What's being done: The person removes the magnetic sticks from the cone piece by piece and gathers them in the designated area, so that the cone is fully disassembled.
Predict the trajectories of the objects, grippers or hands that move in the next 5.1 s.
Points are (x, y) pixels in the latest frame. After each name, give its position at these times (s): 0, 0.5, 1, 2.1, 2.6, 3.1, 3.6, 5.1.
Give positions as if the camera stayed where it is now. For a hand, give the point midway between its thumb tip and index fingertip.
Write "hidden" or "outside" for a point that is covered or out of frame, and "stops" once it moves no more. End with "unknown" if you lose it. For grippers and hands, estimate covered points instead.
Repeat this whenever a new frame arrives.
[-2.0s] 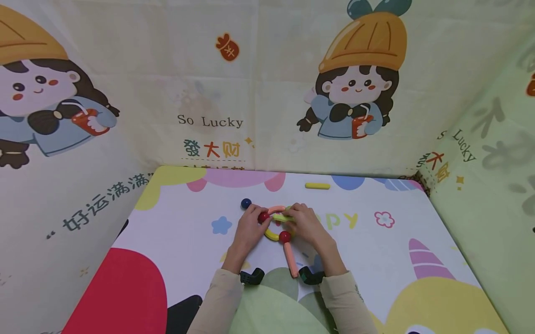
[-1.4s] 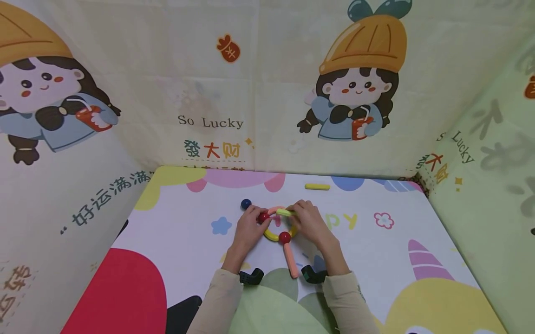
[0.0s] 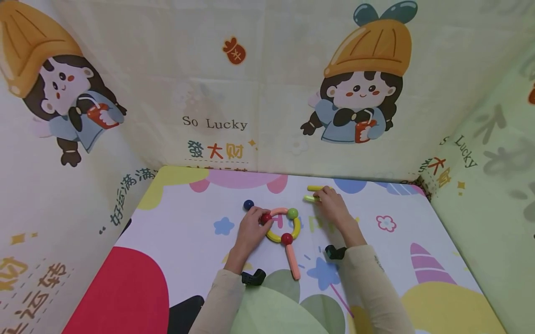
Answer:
right hand: (316, 200) (319, 198) (320, 194) (321, 191) (316, 195) (311, 207) (305, 217) (292, 250)

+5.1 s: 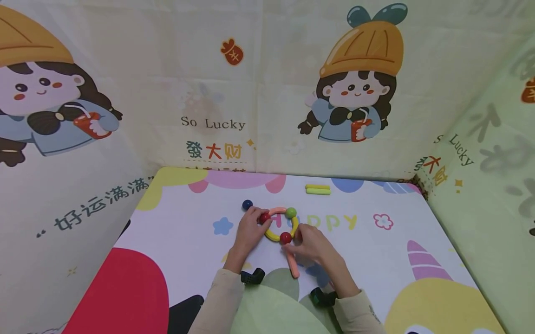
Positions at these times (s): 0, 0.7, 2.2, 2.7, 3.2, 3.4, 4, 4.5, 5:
pink straight magnetic stick: (292, 261) (295, 260) (301, 228) stops
yellow curved magnetic stick: (296, 225) (296, 224) (287, 212) (280, 214) stops
yellow curved magnetic stick: (271, 236) (272, 235) (280, 236) (284, 240) (285, 239) stops
pink curved magnetic stick: (277, 210) (276, 209) (264, 214) (259, 224) stops
green magnetic ball: (291, 212) (290, 211) (273, 206) (264, 214) stops
red magnetic ball: (264, 218) (265, 217) (264, 229) (267, 241) (268, 240) (269, 240) hidden hidden hidden
red magnetic ball: (285, 238) (287, 236) (293, 225) stops
left hand: (270, 217) (270, 218) (269, 229) (271, 242) (273, 241) (277, 236) (291, 225) stops
right hand: (289, 247) (290, 252) (299, 230) (296, 225) stops

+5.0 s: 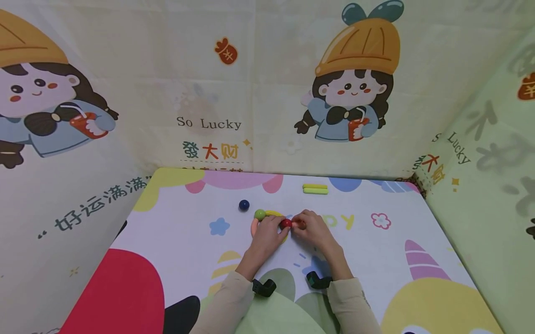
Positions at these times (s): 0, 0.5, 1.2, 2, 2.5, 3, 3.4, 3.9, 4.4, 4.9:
pink straight magnetic stick: (296, 225) (296, 225) (301, 226) (304, 211) (306, 203) (309, 198) stops
right hand: (292, 227) (293, 226) (302, 230) (306, 214) (310, 206) (313, 200) (315, 197) (316, 195) (314, 194) (311, 199)

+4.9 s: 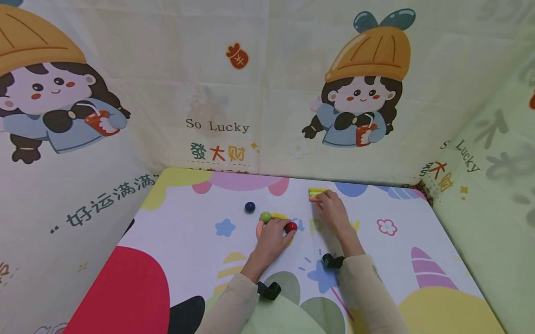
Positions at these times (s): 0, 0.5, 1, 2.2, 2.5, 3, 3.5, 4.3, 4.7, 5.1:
yellow curved magnetic stick: (279, 215) (279, 215) (279, 215) (287, 223) (287, 224) (287, 224) (288, 224) (290, 222) stops
yellow curved magnetic stick: (289, 242) hidden hidden (285, 246) (285, 246) hidden hidden hidden hidden (254, 245)
green magnetic ball: (265, 217) (265, 217) (265, 217) (275, 218) stops
red magnetic ball: (291, 227) (291, 227) (292, 229) (292, 240) (293, 240) (292, 241) (292, 242) (287, 251) (280, 258) (270, 264)
left hand: (293, 229) (293, 230) (293, 232) (295, 243) (295, 244) (294, 245) (294, 247) (289, 255) (280, 262) (271, 268)
right hand: (317, 203) (312, 207) (305, 215) (288, 228) (289, 229) (289, 230) (290, 229) (289, 226) stops

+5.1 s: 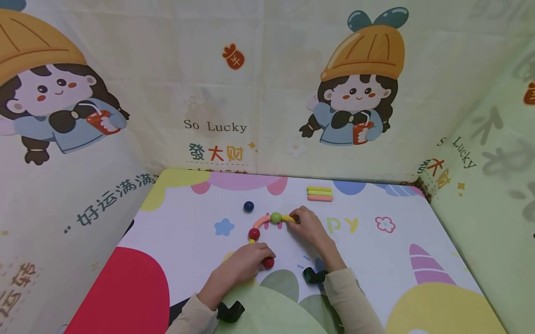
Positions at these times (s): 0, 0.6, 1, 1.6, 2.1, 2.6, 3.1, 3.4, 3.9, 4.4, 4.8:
yellow curved magnetic stick: (289, 219) (289, 219) (289, 219) (289, 218) (289, 218) (288, 218) (288, 218) (291, 217) (292, 216) (302, 211) (311, 210)
yellow curved magnetic stick: (252, 242) (251, 243) (252, 250) (255, 260) stops
left hand: (268, 265) (265, 270) (276, 258) (275, 224) (279, 219) stops
right hand: (289, 222) (289, 222) (288, 222) (288, 221) (287, 221) (287, 221) (288, 221) (290, 220) (291, 219) (303, 214) (312, 212)

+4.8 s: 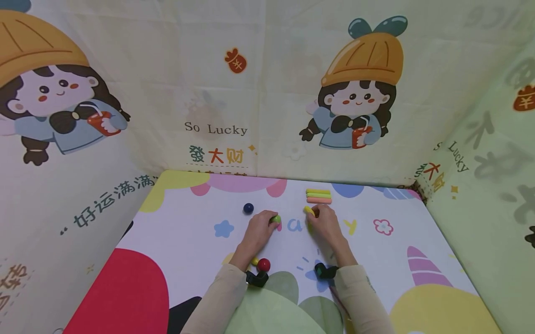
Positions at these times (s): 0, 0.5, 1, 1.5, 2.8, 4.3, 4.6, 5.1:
yellow curved magnetic stick: (310, 212) (318, 210) (325, 210) (329, 210) stops
right hand: (311, 214) (319, 214) (327, 214) (332, 213) (332, 207) (305, 213) (298, 216) (285, 221)

